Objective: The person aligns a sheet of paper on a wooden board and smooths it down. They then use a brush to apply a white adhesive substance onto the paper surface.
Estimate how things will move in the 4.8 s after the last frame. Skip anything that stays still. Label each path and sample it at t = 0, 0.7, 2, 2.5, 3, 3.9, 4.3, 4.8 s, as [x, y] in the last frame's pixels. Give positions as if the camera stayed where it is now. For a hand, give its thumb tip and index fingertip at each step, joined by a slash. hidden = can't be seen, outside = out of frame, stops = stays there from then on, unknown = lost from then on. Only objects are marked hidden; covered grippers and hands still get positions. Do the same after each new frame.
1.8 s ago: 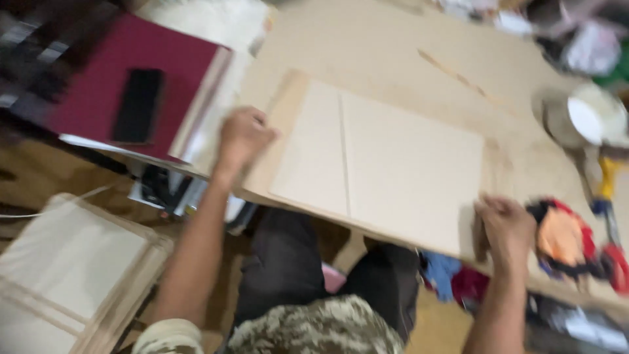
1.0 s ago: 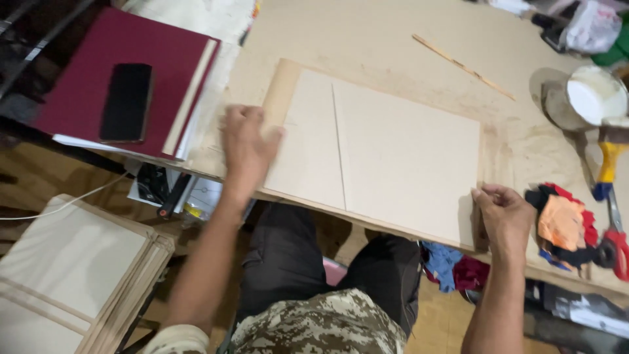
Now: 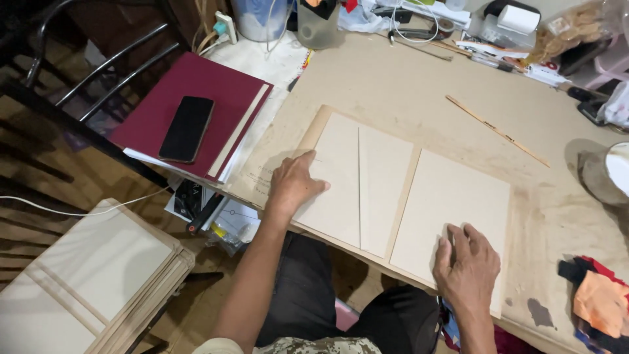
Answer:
narrow cardboard spine strip: [364, 187] [364, 187] [399, 206] stops
left hand: [327, 186]/[311, 151] [317, 183]/[302, 147] [380, 253]/[395, 214] [378, 273]/[404, 216] [381, 271]/[403, 215] [381, 268]/[404, 215] [381, 269]/[401, 219] [382, 266]/[405, 211]

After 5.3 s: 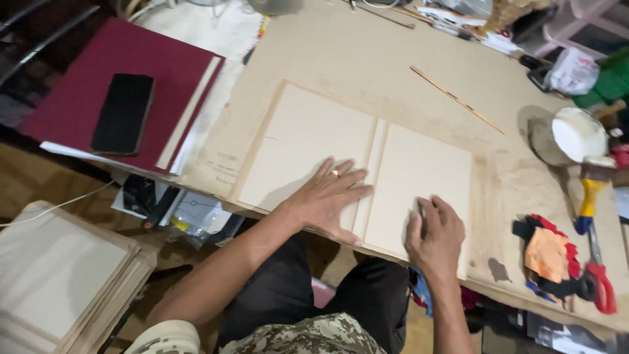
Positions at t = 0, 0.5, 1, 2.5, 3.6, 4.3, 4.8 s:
cream cardboard panel with a short pencil mark: [310, 157] [310, 157] [310, 157] [311, 159] [331, 162] stops
narrow cardboard spine strip: [371, 180] [371, 180] [386, 180] [347, 169] stops
left hand: [358, 248]/[373, 191] [352, 251]/[364, 210] [362, 247]/[368, 242] [308, 174]/[290, 149] [313, 182]/[283, 143] stops
right hand: [415, 212]/[419, 200] [416, 216]/[421, 201] [419, 218]/[425, 205] [415, 214]/[421, 203] [395, 221]/[418, 200] stops

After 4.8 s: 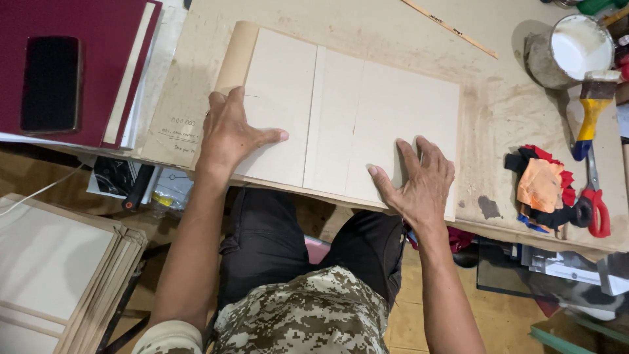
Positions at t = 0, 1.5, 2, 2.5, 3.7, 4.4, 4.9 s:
left hand: [278, 137]/[239, 95] [284, 136]/[239, 129] [284, 136]/[236, 132] [291, 135]/[240, 100] [287, 140]/[252, 106] [256, 118]/[249, 107] [257, 118]/[248, 98]
right hand: [371, 171]/[397, 145] [463, 167]/[462, 162] [462, 166]/[461, 163] [461, 169]/[461, 164] [460, 163]/[466, 161] stops

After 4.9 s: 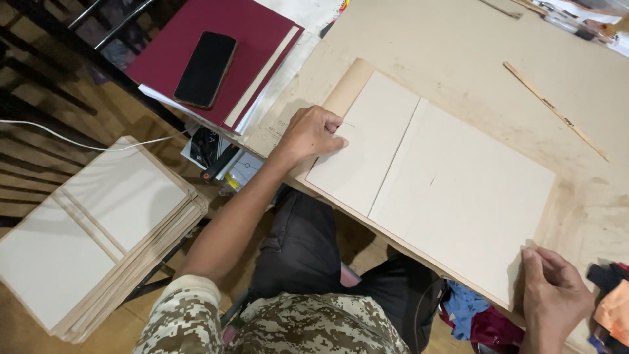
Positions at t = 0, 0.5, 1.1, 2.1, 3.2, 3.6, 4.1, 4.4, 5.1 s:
paintbrush with yellow and blue handle: outside outside outside outside outside [606, 218] [505, 156] [487, 136] [507, 107]
left hand: [345, 144]/[342, 124] [344, 145]/[330, 139] [411, 263]/[430, 238] [422, 259]/[431, 234] [408, 244]/[440, 232] [414, 237]/[434, 232] [420, 235]/[435, 231] stops
right hand: [530, 248]/[536, 249] [534, 254]/[536, 250] outside outside outside [570, 220]/[591, 211] [497, 168]/[500, 156] [479, 148]/[474, 142] [495, 119]/[498, 104]

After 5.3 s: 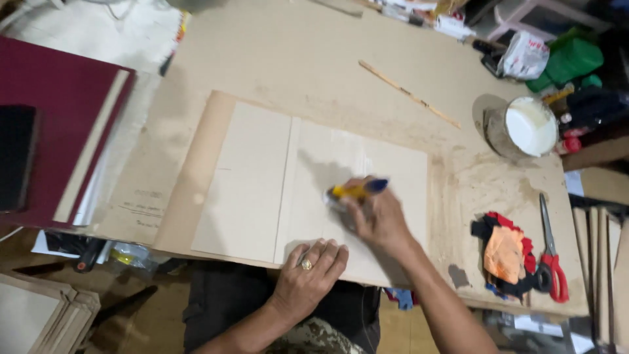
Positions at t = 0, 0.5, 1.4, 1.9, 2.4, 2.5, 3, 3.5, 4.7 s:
paintbrush with yellow and blue handle: [352, 191] [408, 169] [408, 142] [458, 135] [357, 135] [355, 167] [353, 232] [349, 195] [384, 281]
left hand: [334, 255]/[343, 248] [331, 257]/[342, 249] [329, 262]/[343, 249] [328, 258]/[343, 247] [331, 257]/[342, 247] [328, 258]/[340, 248] [331, 158]/[334, 160] [324, 159]/[329, 164] [331, 171]/[332, 164]
right hand: [349, 199]/[345, 191] [402, 172]/[389, 170] [404, 150]/[400, 146] [445, 139]/[451, 131] [353, 143]/[351, 132] [353, 178]/[348, 164] [343, 236]/[340, 226] [331, 207]/[331, 200] [372, 277]/[365, 277]

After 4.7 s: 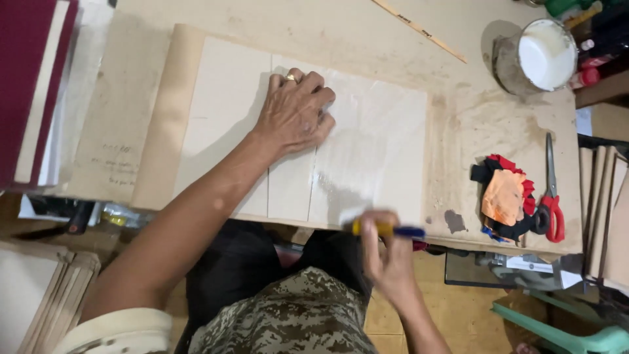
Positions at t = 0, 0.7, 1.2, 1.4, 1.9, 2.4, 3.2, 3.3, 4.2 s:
paintbrush with yellow and blue handle: [381, 228] [403, 230] [427, 170] [425, 213] [444, 153] [434, 201] [442, 113] [450, 96] [414, 198]
left hand: [324, 115]/[324, 107] [333, 151]/[331, 96] [333, 152]/[328, 99] [335, 161]/[331, 101] [335, 158]/[329, 95] [333, 159]/[334, 88] [335, 159]/[334, 95] stops
right hand: [368, 224]/[361, 225] [391, 226]/[384, 225] [415, 163]/[402, 191] [411, 213]/[398, 215] [429, 153]/[421, 156] [420, 196]/[410, 197] [421, 127]/[426, 120] [424, 109]/[433, 103] [404, 198]/[396, 200]

